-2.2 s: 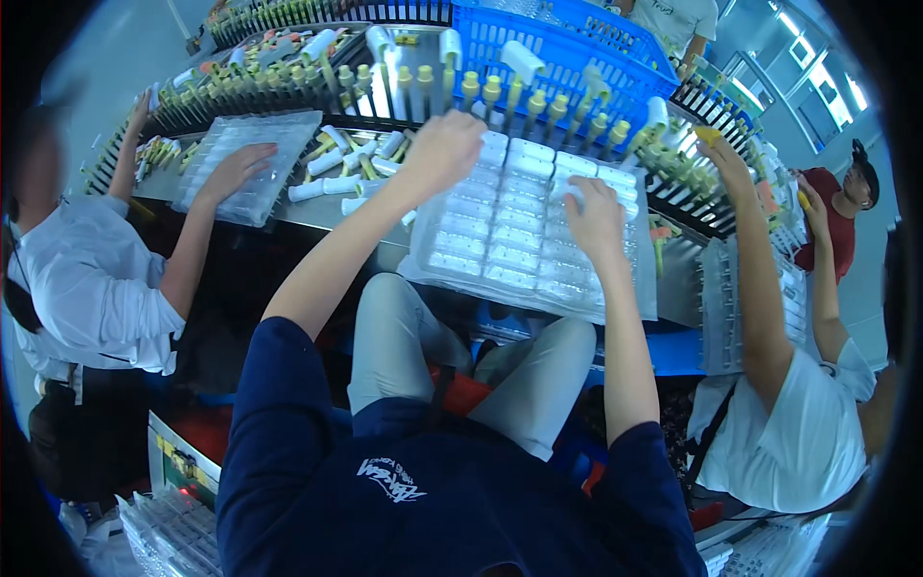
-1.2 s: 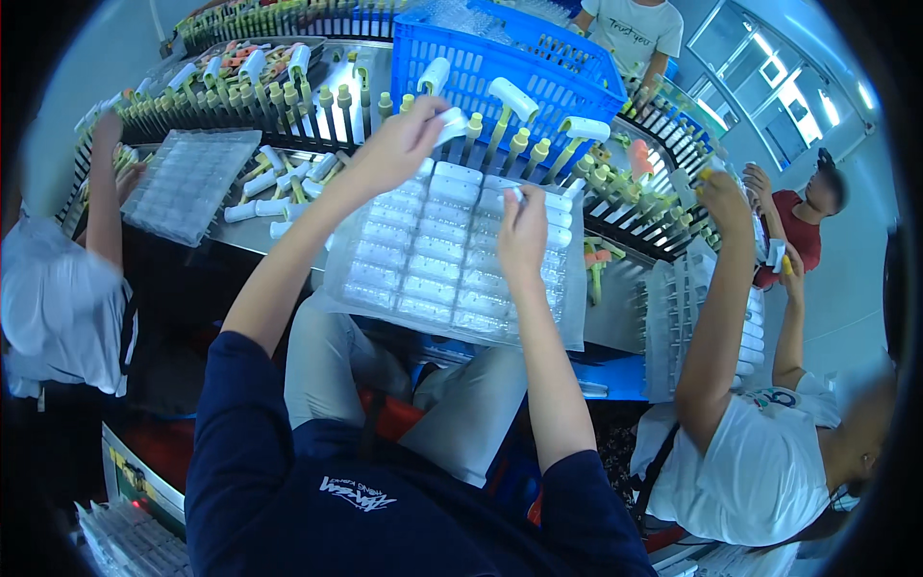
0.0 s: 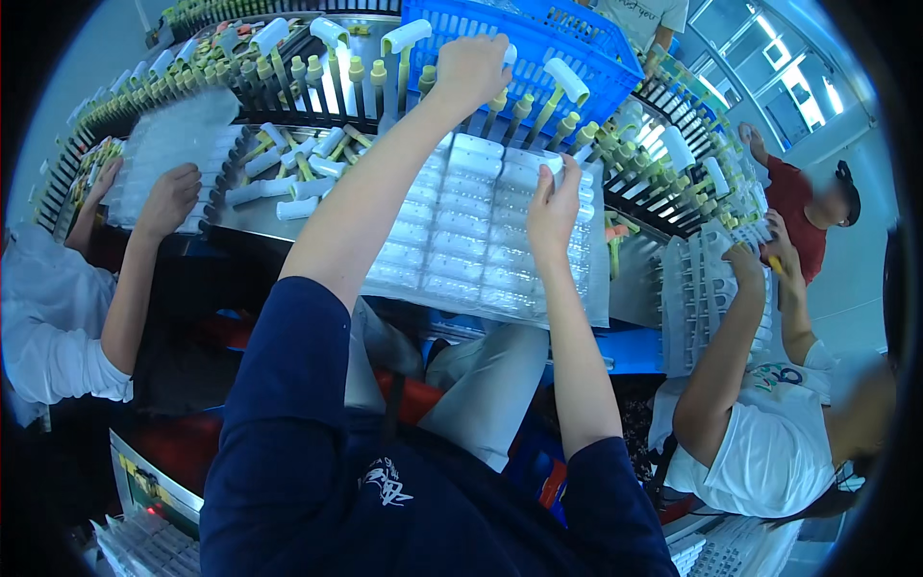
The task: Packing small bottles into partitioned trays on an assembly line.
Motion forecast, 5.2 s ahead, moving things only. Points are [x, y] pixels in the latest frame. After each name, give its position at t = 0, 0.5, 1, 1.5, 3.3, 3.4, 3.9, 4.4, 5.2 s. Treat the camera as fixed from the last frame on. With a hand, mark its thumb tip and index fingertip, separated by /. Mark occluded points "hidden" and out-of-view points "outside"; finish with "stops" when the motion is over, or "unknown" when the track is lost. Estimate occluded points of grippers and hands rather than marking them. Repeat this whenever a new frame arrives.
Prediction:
white plastic shell: [552, 167] [604, 55] [481, 62] [377, 41] hidden hidden hidden hidden hidden
white plastic shell: [477, 147] hidden hidden hidden [371, 39] hidden hidden hidden hidden
white plastic shell: hidden hidden hidden hidden [492, 146] [519, 131] [606, 141] [630, 92] [471, 34]
left hand: [505, 73]/[496, 54] [501, 165]/[496, 157] [503, 169]/[498, 159] [476, 141]/[465, 120] [386, 68]/[386, 47] [465, 154]/[466, 137] [506, 177]/[498, 161] stops
right hand: [546, 168]/[562, 157] [598, 60]/[605, 46] [489, 72]/[468, 55] [396, 110]/[383, 62] [495, 150]/[504, 137] [531, 140]/[540, 132] [597, 137]/[602, 140] [634, 101]/[635, 80] [471, 43]/[474, 29]

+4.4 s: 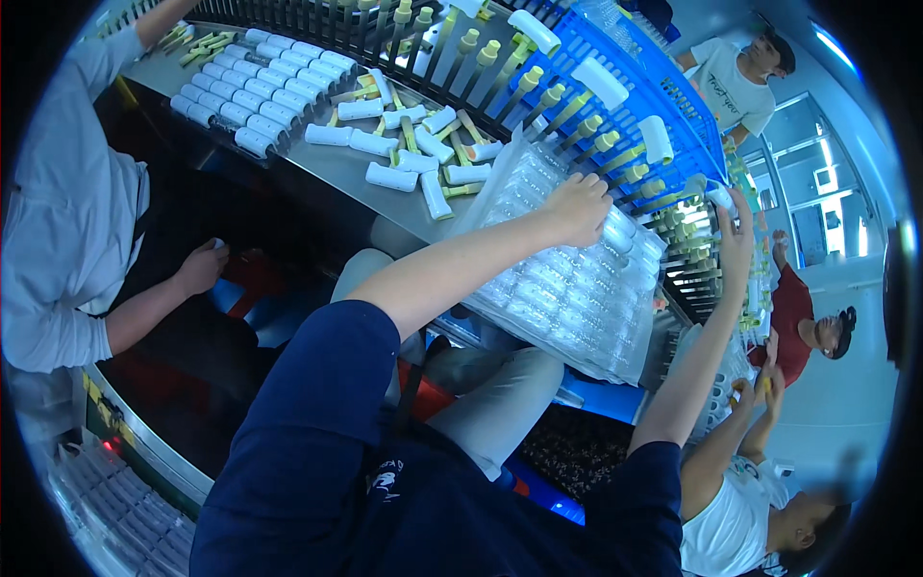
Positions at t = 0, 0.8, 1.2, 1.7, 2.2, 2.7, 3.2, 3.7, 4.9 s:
white plastic shell: [720, 198] [625, 88] [545, 42] hidden hidden hidden hidden hidden hidden
white plastic shell: hidden hidden hidden [617, 204] [550, 26] outside hidden hidden hidden
white plastic shell: hidden hidden hidden hidden [610, 221] [600, 224] [633, 244] [634, 255] [656, 254]
white plastic shell: hidden hidden hidden hidden hidden [609, 211] [625, 223] [620, 225] [637, 213]
left hand: [598, 221]/[594, 210] [596, 223]/[595, 210] [602, 216]/[613, 192] [602, 210]/[604, 189] [554, 21]/[519, 21] [476, 6]/outside [616, 237]/[616, 226] [611, 241]/[610, 225] [637, 226]/[639, 198]
right hand: [720, 207]/[727, 189] [625, 99]/[627, 84] [530, 79]/[558, 37] [624, 212]/[637, 200] [617, 224]/[621, 219] [600, 221]/[605, 214] [629, 240]/[639, 235] [627, 248]/[641, 250] [655, 248]/[656, 253]

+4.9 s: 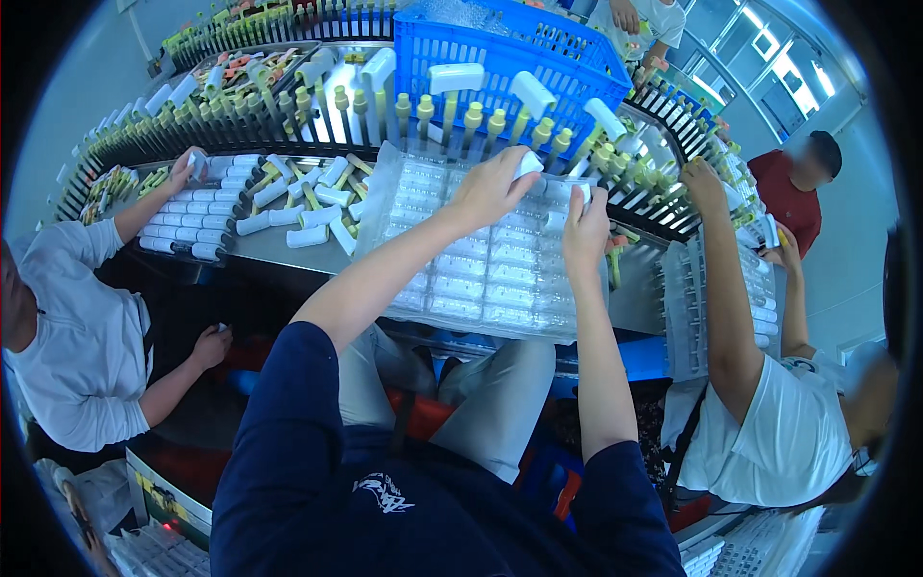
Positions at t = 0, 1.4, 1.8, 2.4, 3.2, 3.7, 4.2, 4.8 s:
white plastic shell: [581, 195] [598, 194] [676, 140] [589, 112] hidden hidden hidden hidden
white plastic shell: [528, 164] [534, 101] hidden hidden hidden hidden hidden hidden
white plastic shell: hidden hidden [564, 194] [547, 186] [537, 83] [497, 79] [454, 77] hidden
white plastic shell: hidden hidden [567, 224] [567, 224] [570, 209] hidden hidden [585, 159]
left hand: [536, 177]/[527, 150] [528, 158]/[536, 139] [555, 201]/[550, 191] [544, 191]/[531, 179] [543, 77]/[516, 78] [493, 79]/[491, 76] [455, 110]/[452, 94] [509, 200]/[498, 184]
right hand: [574, 189]/[584, 194] [594, 187]/[602, 184] [668, 131]/[684, 130] [556, 141]/[577, 101] [554, 211]/[569, 208] [595, 205]/[600, 190] [566, 202]/[569, 196] [589, 134]/[580, 149]

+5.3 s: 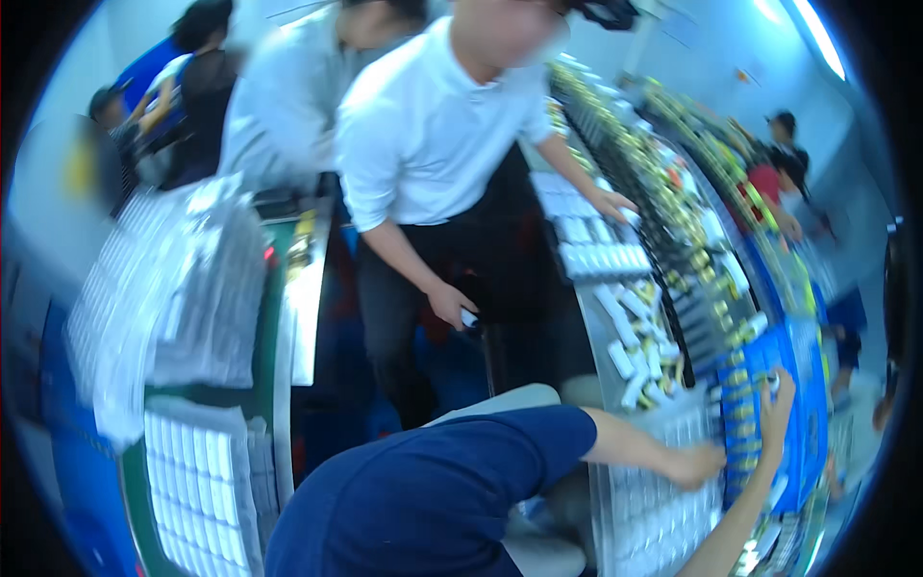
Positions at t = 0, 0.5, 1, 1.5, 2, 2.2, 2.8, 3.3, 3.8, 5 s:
white plastic shell: [772, 384] [757, 322] [719, 250] hidden hidden hidden hidden hidden hidden hidden
white plastic shell: hidden hidden hidden hidden hidden hidden hidden [724, 517] [711, 510] [790, 512]
left hand: [698, 486]/[707, 475] [697, 487]/[708, 472] [699, 520]/[728, 499] [689, 514]/[722, 494] [698, 489]/[713, 473] [700, 482]/[711, 468] [698, 478]/[704, 466] [694, 463]/[703, 459] [698, 477]/[704, 471] [694, 535]/[701, 527]
right hand: [766, 389]/[776, 373] [744, 311]/[754, 307] [727, 254]/[739, 249] [683, 252]/[703, 223] [737, 441]/[740, 437] [712, 478]/[721, 472] [706, 491]/[717, 493] [706, 492]/[711, 494] [708, 511]/[720, 507] [789, 504]/[797, 508]

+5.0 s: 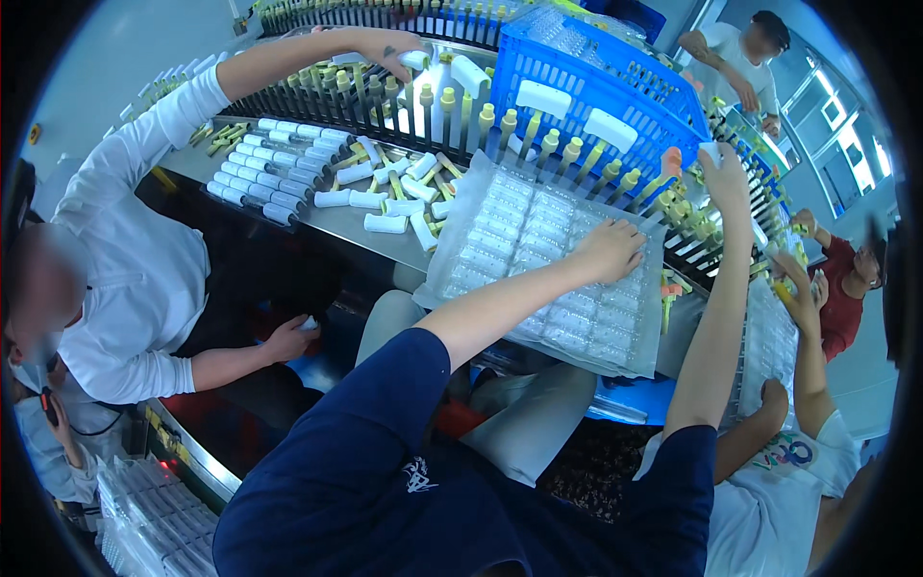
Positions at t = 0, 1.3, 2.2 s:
left hand: [638, 257]/[637, 244] [557, 249]/[552, 218] [453, 237]/[459, 232]
right hand: [699, 149]/[712, 145] [560, 164]/[536, 121] [658, 333]/[684, 325]

